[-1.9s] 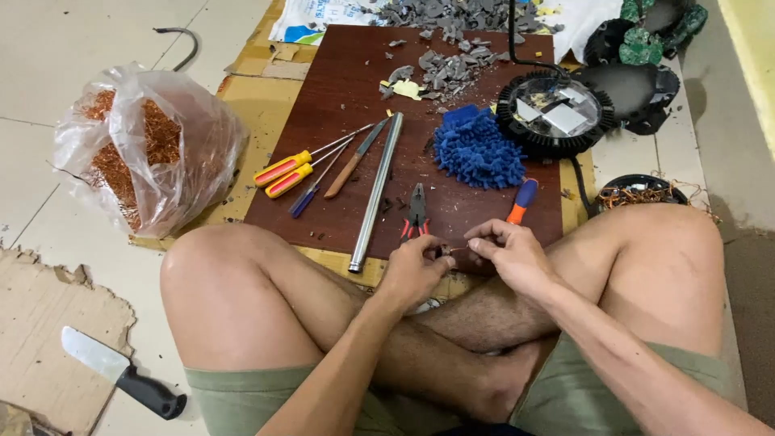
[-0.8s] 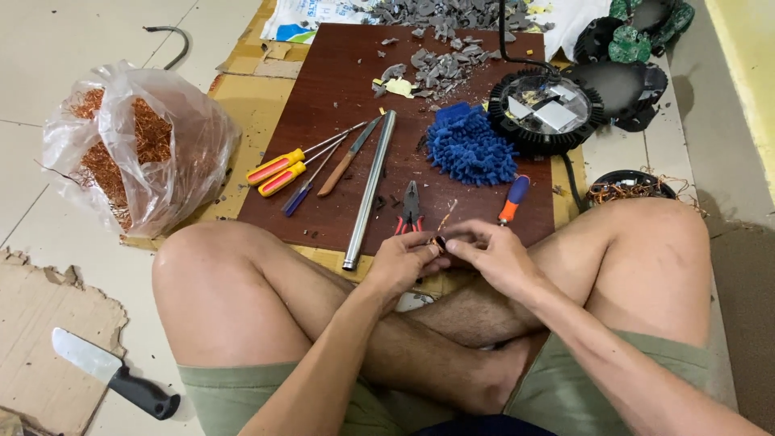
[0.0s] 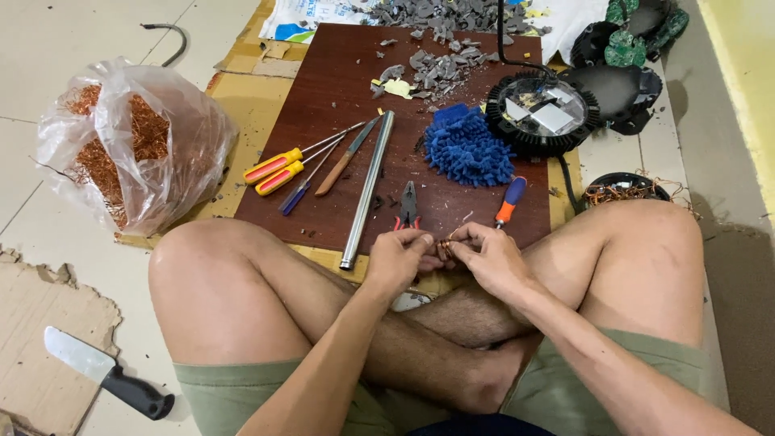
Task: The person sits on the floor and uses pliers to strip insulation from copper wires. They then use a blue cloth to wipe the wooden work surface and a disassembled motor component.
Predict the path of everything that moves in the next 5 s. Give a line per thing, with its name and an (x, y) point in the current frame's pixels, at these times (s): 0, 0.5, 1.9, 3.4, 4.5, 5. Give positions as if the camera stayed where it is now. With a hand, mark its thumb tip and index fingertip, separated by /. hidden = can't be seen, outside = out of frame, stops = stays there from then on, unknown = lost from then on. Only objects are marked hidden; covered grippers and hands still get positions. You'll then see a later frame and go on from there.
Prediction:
small copper wire coil: (443, 246) (448, 236) (438, 242) (443, 248) (447, 246) (430, 237)
left hand: (430, 238)/(434, 235) (450, 258)/(443, 231) (430, 237)/(430, 235) (442, 239)/(434, 241) (449, 246)/(440, 239) (422, 228)/(429, 235)
right hand: (451, 247)/(448, 244) (451, 236)/(449, 233) (443, 249)/(436, 233) (447, 252)/(449, 248) (456, 235)/(451, 245) (450, 223)/(451, 211)

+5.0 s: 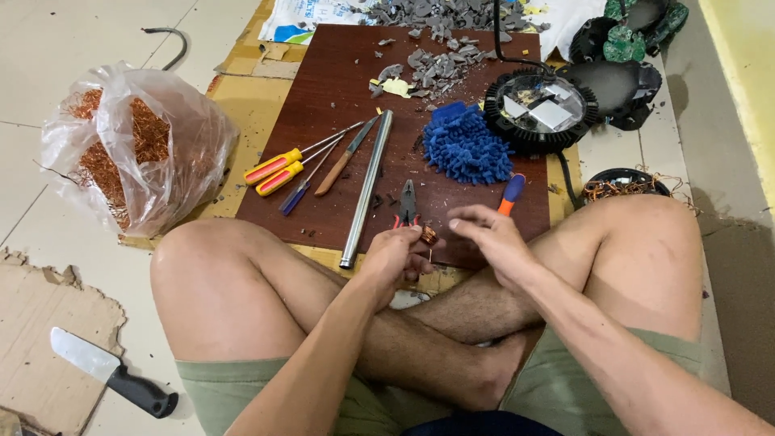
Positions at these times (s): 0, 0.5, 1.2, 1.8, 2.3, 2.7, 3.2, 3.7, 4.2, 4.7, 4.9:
small copper wire coil: (429, 235) (437, 238) (439, 241) (447, 242) (448, 239) (443, 243) stops
left hand: (420, 226)/(428, 233) (440, 224)/(441, 239) (431, 229)/(446, 255) (445, 248)/(445, 260) (439, 241)/(441, 267) (444, 241)/(441, 239) (431, 233)/(433, 241) (431, 231)/(433, 244) (446, 247)/(437, 240) (443, 247)/(438, 244) (439, 245)/(437, 243)
right hand: (449, 221)/(450, 209) (441, 245)/(444, 232) (444, 245)/(432, 224) (442, 252)/(441, 234) (445, 249)/(441, 231) (443, 249)/(440, 236) (450, 244)/(441, 237) (449, 239)/(444, 236) (447, 239)/(442, 233) (440, 239)/(435, 243) (443, 238)/(436, 244)

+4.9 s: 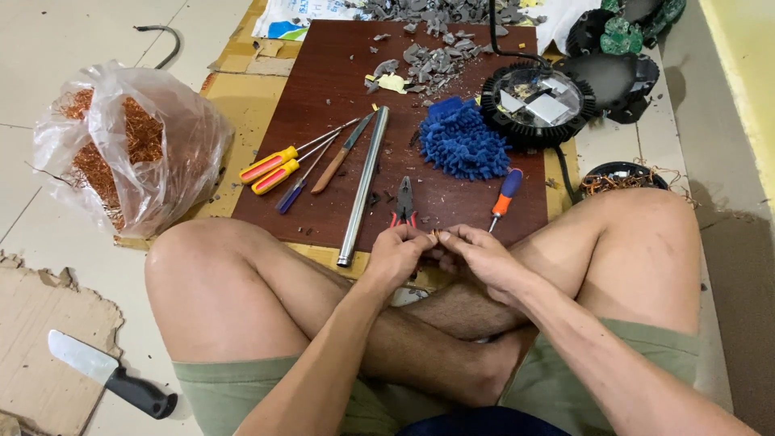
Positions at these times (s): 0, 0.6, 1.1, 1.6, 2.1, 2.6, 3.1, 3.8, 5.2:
left hand: (436, 241)/(433, 239) (432, 223)/(434, 234) (415, 220)/(441, 241) (421, 226)/(443, 248) (427, 250)/(439, 224) (434, 245)/(437, 222) (442, 238)/(436, 230) (445, 243)/(441, 229) (440, 250)/(433, 240)
right hand: (439, 234)/(432, 239) (445, 234)/(439, 234) (447, 231)/(441, 225) (443, 232)/(441, 234) (442, 235)/(440, 231) (445, 234)/(446, 232) (441, 235)/(443, 235) (451, 228)/(448, 234) (444, 234)/(439, 238)

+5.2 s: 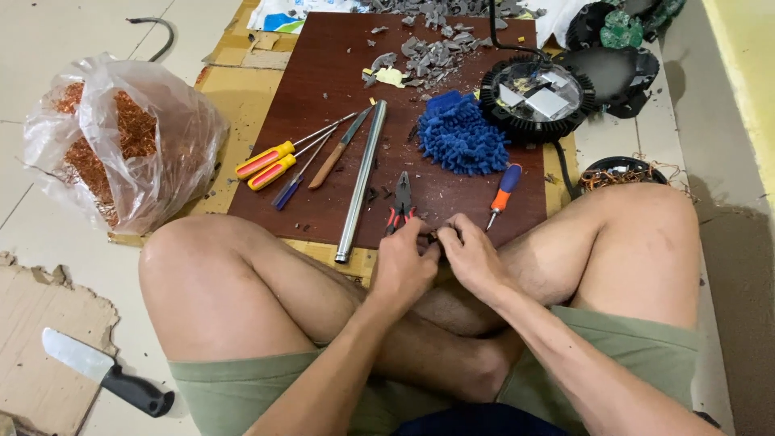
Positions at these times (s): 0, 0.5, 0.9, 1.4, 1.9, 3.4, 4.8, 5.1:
red-handled pliers: (402, 201) (402, 201) (402, 201) (402, 201) (414, 209) (449, 209) (431, 240) (423, 206)
small copper wire coil: (431, 236) (428, 229) (432, 231) (440, 223) (468, 193) (470, 187) (456, 220) (427, 169)
left hand: (439, 246)/(433, 236) (419, 220)/(423, 232) (421, 221)/(429, 245) (427, 229)/(428, 244) (393, 221)/(387, 221) (437, 266)/(435, 240) (417, 275)/(408, 245) (451, 239)/(416, 228)
right hand: (443, 230)/(439, 234) (445, 220)/(434, 229) (441, 233)/(435, 224) (447, 225)/(438, 216) (474, 198)/(470, 185) (480, 197)/(479, 181) (453, 210)/(458, 210) (434, 225)/(438, 213)

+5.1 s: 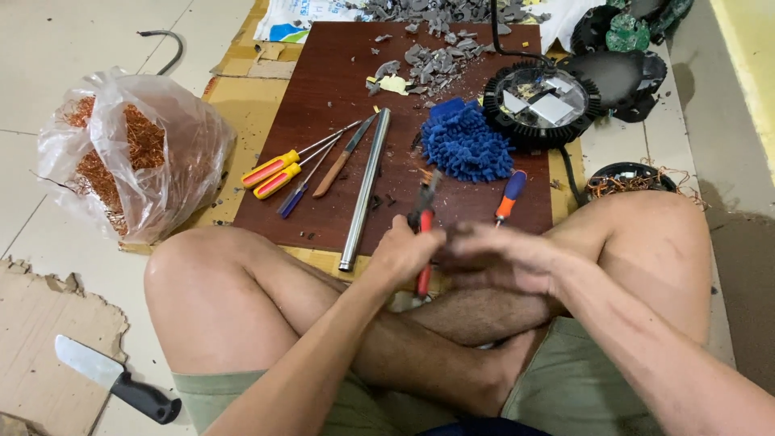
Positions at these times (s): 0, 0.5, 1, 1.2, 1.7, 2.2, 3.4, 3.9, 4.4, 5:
red-handled pliers: (424, 218) (434, 212) (436, 207) (438, 208) (431, 203) (438, 208) (428, 207) (429, 229) (397, 196) (394, 203)
small copper wire coil: (429, 179) (433, 178) (439, 172) (440, 170) (428, 164) (437, 170) (445, 167) (456, 209) (457, 216) (435, 232)
left hand: (453, 251)/(419, 238) (452, 247)/(430, 239) (448, 247)/(440, 233) (444, 243)/(433, 227) (450, 236)/(431, 225) (443, 245)/(434, 230) (432, 233)/(413, 224) (416, 256)/(408, 243) (412, 220)/(392, 209) (431, 236)/(427, 223)
right hand: (435, 237)/(440, 223) (415, 287)/(414, 248) (410, 279)/(422, 229) (412, 280)/(425, 224) (414, 267)/(419, 235) (435, 287)/(424, 261) (423, 275)/(409, 253) (460, 217)/(459, 199) (455, 220)/(457, 211) (429, 243)/(431, 233)

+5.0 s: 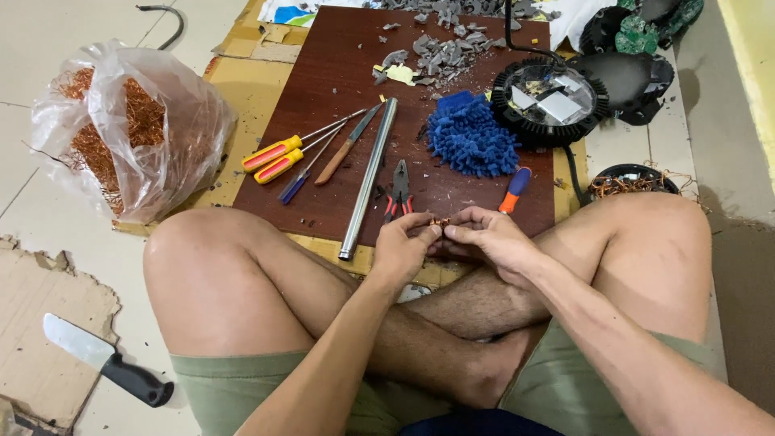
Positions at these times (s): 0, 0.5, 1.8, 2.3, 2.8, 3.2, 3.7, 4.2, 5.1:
small copper wire coil: (440, 224) (421, 216) (421, 221) (437, 231) (431, 230) (437, 238) (445, 232) (439, 226) (414, 220)
left hand: (435, 228)/(431, 215) (422, 220)/(417, 211) (426, 229)/(415, 220) (449, 235)/(443, 228) (422, 212)/(416, 218) (434, 227)/(432, 232) (447, 218)/(438, 230) (437, 227)/(430, 224) (416, 226)/(411, 216)
right hand: (434, 234)/(436, 225) (456, 219)/(459, 215) (449, 243)/(446, 238) (451, 234)/(447, 230) (468, 223)/(465, 224) (477, 217)/(483, 218) (490, 207)/(493, 210) (523, 194)/(521, 196) (424, 219)/(414, 212)

